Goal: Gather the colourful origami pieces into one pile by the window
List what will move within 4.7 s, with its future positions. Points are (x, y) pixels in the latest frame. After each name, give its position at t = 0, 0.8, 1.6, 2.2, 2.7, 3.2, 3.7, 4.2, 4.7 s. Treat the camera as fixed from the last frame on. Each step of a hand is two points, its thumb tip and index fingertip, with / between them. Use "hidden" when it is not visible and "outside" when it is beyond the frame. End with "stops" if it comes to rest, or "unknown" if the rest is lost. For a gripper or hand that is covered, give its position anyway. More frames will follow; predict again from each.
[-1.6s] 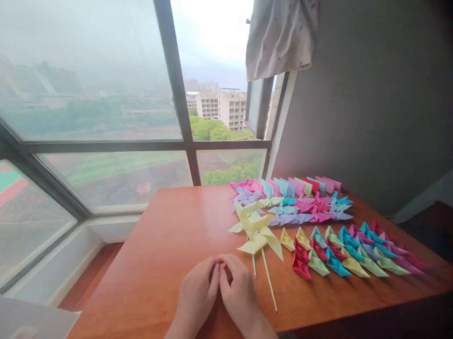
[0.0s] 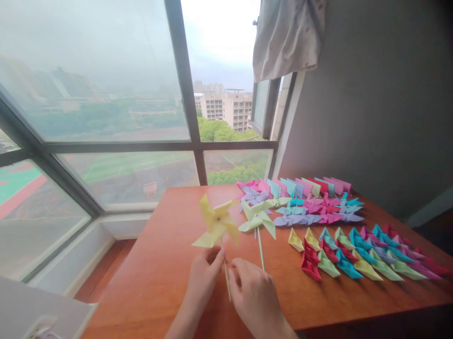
yellow paper pinwheel: (217, 223) hidden (175, 194) stops
pale green paper pinwheel: (256, 218) (256, 217) (249, 216) (240, 212) (247, 218) (247, 220) (248, 216) (179, 197) (169, 209)
right hand: (237, 271)/(232, 273) (260, 256)/(264, 260) (258, 262)/(256, 266) (263, 218)/(263, 212) (251, 215)/(248, 212) (250, 219)/(250, 217) (250, 215)/(252, 216) (253, 221)/(251, 222) (256, 229)/(258, 229)

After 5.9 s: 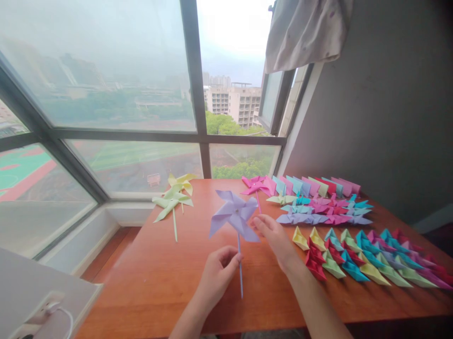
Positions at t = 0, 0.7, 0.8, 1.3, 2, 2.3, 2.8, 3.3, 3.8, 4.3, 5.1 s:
lavender paper pinwheel: (235, 213) (244, 221) (244, 221) (218, 210) (153, 225) (153, 224) (147, 231) (148, 227) stops
pink paper pinwheel: (256, 186) (256, 186) (256, 186) (256, 186) (257, 186) (256, 185) (253, 189) (239, 191) (228, 192) (247, 204) (206, 177)
left hand: (244, 255)/(242, 265) (247, 266)/(246, 277) (247, 267)/(247, 277) (222, 247)/(224, 252) (167, 245)/(167, 253) (168, 247)/(165, 258) (163, 249)/(162, 264) (217, 235)/(217, 243) (234, 233)/(235, 240) (243, 248)/(241, 257) (204, 200)/(203, 204)
right hand: (255, 217)/(252, 219) (244, 218)/(246, 217) (244, 218)/(246, 218) (246, 215)/(244, 214) (261, 212)/(263, 212) (262, 210)/(263, 210) (260, 214)/(261, 213) (249, 223)/(248, 224) (243, 226)/(245, 230) (248, 202)/(249, 200) (249, 229)/(248, 224)

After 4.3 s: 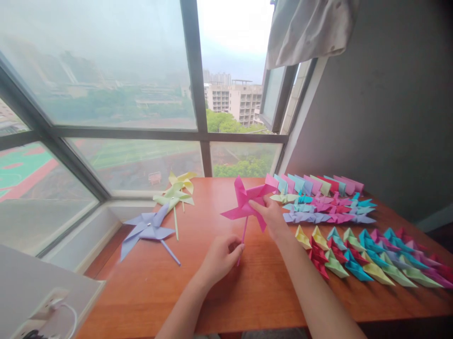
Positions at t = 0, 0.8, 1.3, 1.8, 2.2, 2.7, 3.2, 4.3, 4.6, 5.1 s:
pink paper pinwheel: (248, 202) (206, 175) (205, 179) stops
bunch of red, yellow, green and blue paper boats: (329, 252) (329, 252) (329, 252) (329, 252) (319, 250) (287, 257) (289, 253) (197, 195) (197, 208) (197, 208)
red paper boat: (319, 268) (319, 268) (319, 268) (319, 268) (318, 267) (274, 274) (276, 266) (246, 253) (246, 253) (237, 241)
yellow paper boat: (319, 238) (319, 238) (319, 238) (319, 238) (316, 234) (285, 235) (285, 234) (273, 223) (273, 223) (259, 224)
left hand: (244, 247)/(243, 256) (205, 199)/(204, 203) (235, 230)/(234, 235) (298, 284)/(295, 256) (333, 291)/(317, 242) (279, 291)/(274, 246) (291, 298)/(279, 235) (199, 202)/(193, 192) (221, 227)/(217, 212) (228, 247)/(234, 237)
right hand: (249, 201)/(250, 199) (251, 227)/(249, 223) (261, 244)/(256, 237) (348, 251)/(347, 240) (322, 245)/(321, 236) (297, 258)/(294, 239) (303, 277)/(299, 234) (211, 191)/(215, 178) (244, 206)/(242, 193) (257, 226)/(249, 219)

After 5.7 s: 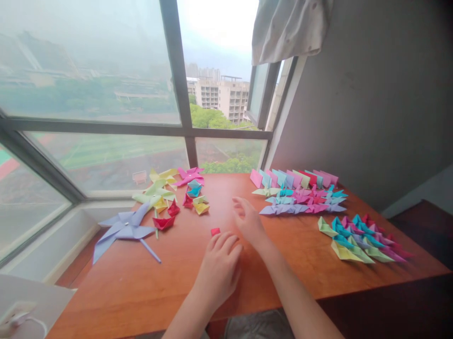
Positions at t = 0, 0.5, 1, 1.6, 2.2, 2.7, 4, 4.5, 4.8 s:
red paper boat: (216, 233) (169, 221) (172, 227) stops
bunch of green, blue, yellow and lavender paper boats: (349, 242) (345, 240) (326, 239) (300, 253) (295, 246) (286, 249) (185, 205) (190, 214) (190, 214)
left hand: (233, 259)/(243, 251) (204, 228)/(203, 223) (249, 251)/(253, 241) (296, 297)/(283, 233) (299, 279)/(292, 230) (282, 278)/(286, 237) (191, 214)/(189, 200) (232, 226)/(235, 212) (269, 217)/(264, 199)
right hand: (236, 214)/(231, 200) (348, 239)/(348, 228) (319, 238)/(315, 229) (333, 275)/(326, 236) (302, 268)/(299, 232) (294, 265)/(289, 234) (182, 184)/(184, 179) (281, 199)/(280, 189) (295, 202)/(300, 191)

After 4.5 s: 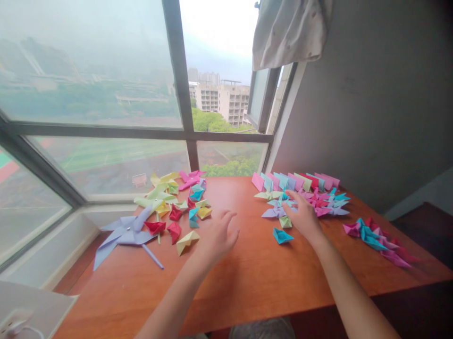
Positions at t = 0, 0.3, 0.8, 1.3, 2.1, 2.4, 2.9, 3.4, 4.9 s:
bunch of lavender and pink paper cranes: (279, 210) (279, 210) (284, 207) (253, 209) (192, 198) (186, 207) stops
pair of blue and green paper boats: (284, 231) (284, 231) (284, 231) (284, 231) (284, 231) (284, 231) (285, 234) (279, 228) (168, 251)
pale green paper crane: (268, 195) (268, 195) (268, 195) (268, 195) (268, 195) (268, 195) (263, 194) (262, 196) (171, 195)
bunch of pink, red and blue paper boats: (377, 240) (377, 240) (377, 240) (377, 240) (377, 240) (377, 240) (377, 240) (377, 240) (362, 230)
left hand: (235, 230)/(238, 216) (272, 220)/(267, 203) (288, 214)/(279, 204) (248, 213)/(248, 204) (182, 201)/(178, 195) (218, 208)/(218, 197) (299, 254)/(288, 232) (279, 237)/(279, 234) (247, 252)/(251, 236)
right hand: (284, 202)/(283, 192) (298, 205)/(303, 194) (288, 205)/(284, 201) (260, 205)/(255, 203) (199, 182)/(197, 176) (252, 184)/(248, 180) (266, 194)/(263, 191) (265, 199)/(262, 195) (358, 220)/(357, 210)

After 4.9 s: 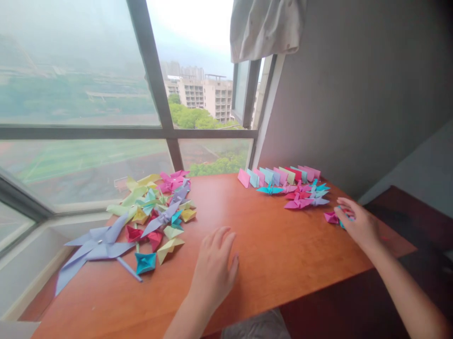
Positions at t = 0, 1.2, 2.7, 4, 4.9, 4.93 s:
bunch of pink, red and blue paper boats: (340, 218) (237, 232) (202, 203) stops
bunch of pink and red paper cranes: (298, 200) (298, 200) (298, 198) (193, 226) stops
left hand: (232, 254)/(237, 236) (247, 263)/(243, 225) (228, 234)/(234, 221) (204, 248)/(209, 243) (219, 258)/(229, 253) (219, 258)/(229, 253)
right hand: (336, 209)/(336, 199) (240, 221)/(236, 213) (294, 195)/(298, 185) (206, 197)/(203, 186) (276, 185)/(275, 185) (277, 185)/(275, 186)

